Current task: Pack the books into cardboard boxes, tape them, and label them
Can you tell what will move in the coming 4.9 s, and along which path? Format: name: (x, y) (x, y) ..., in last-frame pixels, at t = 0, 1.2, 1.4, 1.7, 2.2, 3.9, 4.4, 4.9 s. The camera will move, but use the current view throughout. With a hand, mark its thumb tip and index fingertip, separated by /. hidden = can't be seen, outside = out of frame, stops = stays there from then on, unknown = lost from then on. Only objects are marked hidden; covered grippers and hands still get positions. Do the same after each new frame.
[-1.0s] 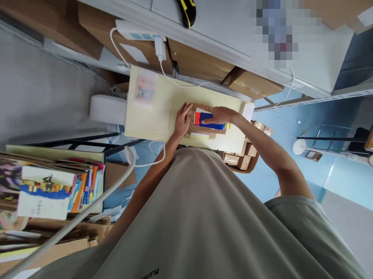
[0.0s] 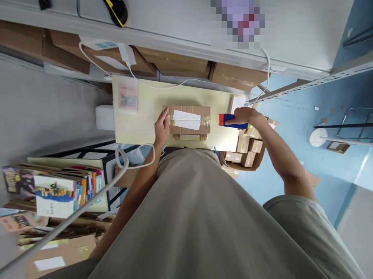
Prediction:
small cardboard box with white labels: (189, 122) (151, 142) (151, 142) (151, 142) (172, 126) (156, 112) (167, 120) (173, 115)
orange and blue tape dispenser: (233, 121) outside outside outside stops
left hand: (168, 115)/(169, 107) (158, 69)/(155, 21) (163, 84)/(151, 52) (163, 113)/(158, 103) (171, 121)/(169, 120) (145, 112)/(156, 117) (171, 120)/(154, 108) (139, 105)/(142, 104)
right hand: (224, 127)/(236, 125) (164, 24)/(178, 8) outside (173, 51)/(182, 48) (208, 120)/(214, 119) (208, 120)/(201, 118) (187, 117)/(206, 111) (193, 118)/(205, 116)

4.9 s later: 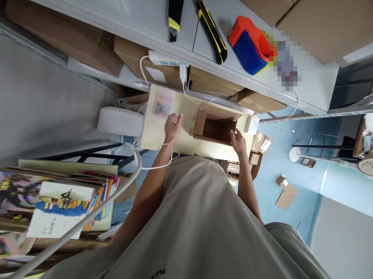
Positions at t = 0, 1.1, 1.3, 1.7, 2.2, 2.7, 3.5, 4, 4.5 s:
small cardboard box with white labels: (216, 126) (217, 123) (236, 127) (256, 126) (225, 121) (227, 128) (229, 124) (220, 128) (217, 129)
book in white foam sleeve: (163, 103) (182, 101) (220, 113) (244, 118) (253, 131) (259, 125) (243, 130) stops
left hand: (181, 114)/(178, 114) (180, 114)/(177, 110) (210, 123)/(206, 118) (231, 124)/(224, 122) (235, 136)/(230, 133) (221, 130)/(218, 122) (209, 126)/(205, 111) (212, 143)/(207, 131) (205, 132)/(203, 115)
right hand: (231, 130)/(232, 129) (215, 128)/(217, 124) (230, 128)/(227, 124) (245, 124)/(229, 125) (257, 128)/(239, 128) (245, 130)/(242, 129) (244, 138)/(249, 131) (225, 146)/(228, 135) unknown

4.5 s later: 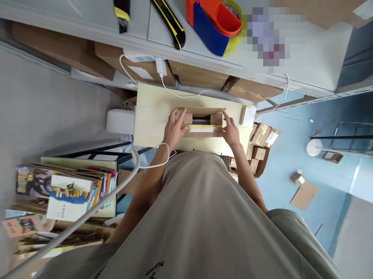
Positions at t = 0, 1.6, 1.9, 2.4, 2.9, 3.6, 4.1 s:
orange and blue tape dispenser: (214, 24) (214, 24) (214, 24) (211, 17) (213, 88) (198, 126) (193, 138)
left hand: (189, 127)/(184, 109) (184, 122)/(184, 118) (183, 123)/(184, 118) (192, 89)/(194, 71) (192, 124)/(189, 116) (186, 126)/(185, 119) (177, 122)/(182, 125)

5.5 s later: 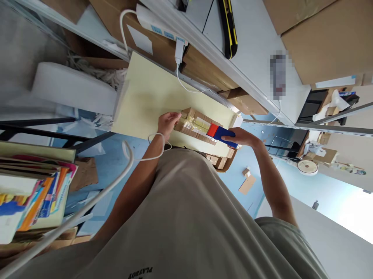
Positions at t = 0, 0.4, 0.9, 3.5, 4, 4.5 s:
small cardboard box with white labels: (198, 126) (198, 126) (202, 127) (191, 119) (188, 116) (188, 116)
orange and blue tape dispenser: (223, 136) (219, 133) (218, 136) (212, 134) (213, 136) (214, 137)
left hand: (182, 113)/(178, 116) (183, 114)/(179, 117) (188, 113)/(183, 106) (175, 124)/(162, 112) (183, 139)/(178, 130) (186, 149)/(187, 144)
right hand: (218, 140)/(227, 141) (213, 138)/(222, 139) (213, 140)/(221, 142) (216, 139)/(209, 139) unknown

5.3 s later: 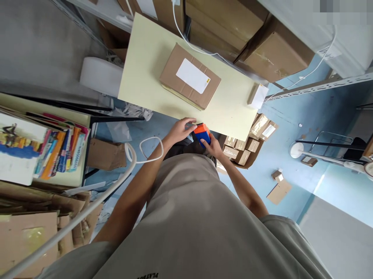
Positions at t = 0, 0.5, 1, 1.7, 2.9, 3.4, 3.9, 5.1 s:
small cardboard box with white labels: (191, 77) (191, 77) (191, 77) (191, 77) (191, 77) (184, 73) (185, 78) (162, 89)
orange and blue tape dispenser: (213, 128) (204, 138) (207, 139) (218, 125) (215, 120) (203, 119) (229, 108) (180, 114)
left hand: (197, 126)/(197, 122) (196, 131)/(197, 126) (197, 132)/(194, 133) (193, 111)/(191, 109) unknown

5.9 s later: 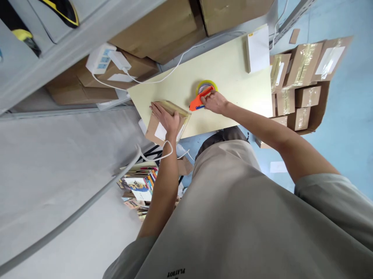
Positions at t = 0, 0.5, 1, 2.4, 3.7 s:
small cardboard box with white labels: (166, 124) (165, 126) (167, 126) (145, 137) (163, 126)
orange and blue tape dispenser: (203, 95) (196, 110) (204, 100) outside hidden
left hand: (178, 110)/(157, 100) (186, 118)/(176, 104) (186, 118)/(176, 104) outside (179, 121)/(176, 112)
right hand: (205, 103)/(204, 97) (202, 112)/(198, 111) (207, 108)/(203, 102) outside (194, 129)/(195, 130)

